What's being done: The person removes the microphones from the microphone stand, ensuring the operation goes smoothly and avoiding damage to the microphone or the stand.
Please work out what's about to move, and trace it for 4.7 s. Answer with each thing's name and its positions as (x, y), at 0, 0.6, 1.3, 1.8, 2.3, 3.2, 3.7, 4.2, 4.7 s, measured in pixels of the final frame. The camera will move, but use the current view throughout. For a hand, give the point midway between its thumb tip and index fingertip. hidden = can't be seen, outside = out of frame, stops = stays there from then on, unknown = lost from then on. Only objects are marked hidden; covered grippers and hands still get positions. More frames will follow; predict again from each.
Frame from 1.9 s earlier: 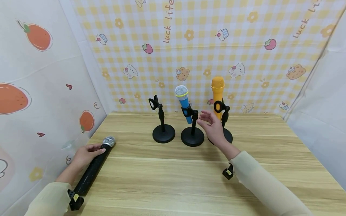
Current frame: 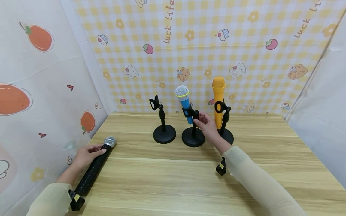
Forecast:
blue microphone with white head: (185, 104) (185, 104) (186, 105) (186, 106) (186, 109) (189, 117) (189, 124) (188, 127) (187, 129)
black microphone stand with round base: (194, 129) (193, 129) (193, 130) (195, 132) (196, 135) (199, 147) (200, 153) (200, 158) (198, 157)
right hand: (193, 117) (193, 116) (193, 116) (194, 118) (195, 122) (199, 131) (200, 137) (198, 140) (198, 141)

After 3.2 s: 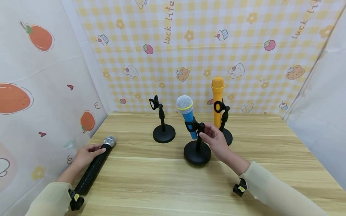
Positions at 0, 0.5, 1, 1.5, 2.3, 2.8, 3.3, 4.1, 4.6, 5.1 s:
blue microphone with white head: (189, 117) (188, 123) (187, 126) (186, 128) stops
black microphone stand with round base: (198, 143) (199, 149) (198, 153) stops
left hand: (100, 148) (100, 147) (100, 148) (100, 148) (100, 147) (100, 147) (100, 148) (97, 142) (108, 136) (120, 133)
right hand: (199, 131) (199, 136) (198, 139) stops

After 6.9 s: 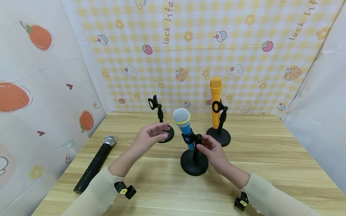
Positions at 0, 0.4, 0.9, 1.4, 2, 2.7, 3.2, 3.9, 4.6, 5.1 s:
blue microphone with white head: (186, 129) (186, 129) (186, 129) (186, 129) (186, 129) (186, 129) (186, 129) (181, 118) (167, 112) (157, 108)
left hand: (166, 130) (173, 129) (180, 129) (184, 126) (184, 125) (185, 124) (185, 123) (178, 113) (163, 108) (153, 104)

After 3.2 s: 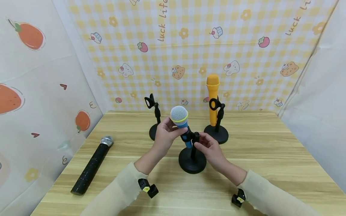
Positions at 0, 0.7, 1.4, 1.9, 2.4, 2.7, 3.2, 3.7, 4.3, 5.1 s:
blue microphone with white head: (183, 127) (178, 117) (164, 111) (153, 107) (149, 111) (148, 116) (147, 123) (144, 128) (139, 135) (132, 144)
left hand: (182, 122) (174, 112) (159, 107) (148, 104) (144, 107) (143, 110) (143, 116) (140, 121) (136, 128) (129, 135)

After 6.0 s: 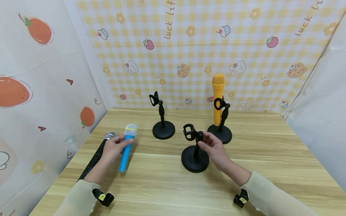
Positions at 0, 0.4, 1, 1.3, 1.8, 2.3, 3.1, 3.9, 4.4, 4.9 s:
blue microphone with white head: (127, 148) (124, 148) (121, 150) (120, 151) (122, 151) (123, 152) stops
left hand: (126, 138) (122, 139) (120, 142) (120, 142) (120, 144) (121, 144) stops

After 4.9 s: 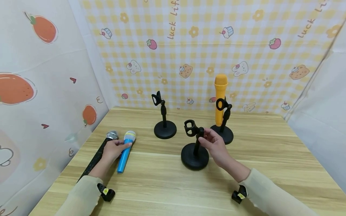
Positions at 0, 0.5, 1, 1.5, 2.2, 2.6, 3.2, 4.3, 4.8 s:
black microphone stand with round base: (196, 147) (196, 139) (194, 130) (192, 124) (193, 121) stops
right hand: (197, 135) (197, 127) (195, 118) (193, 111) (194, 108) stops

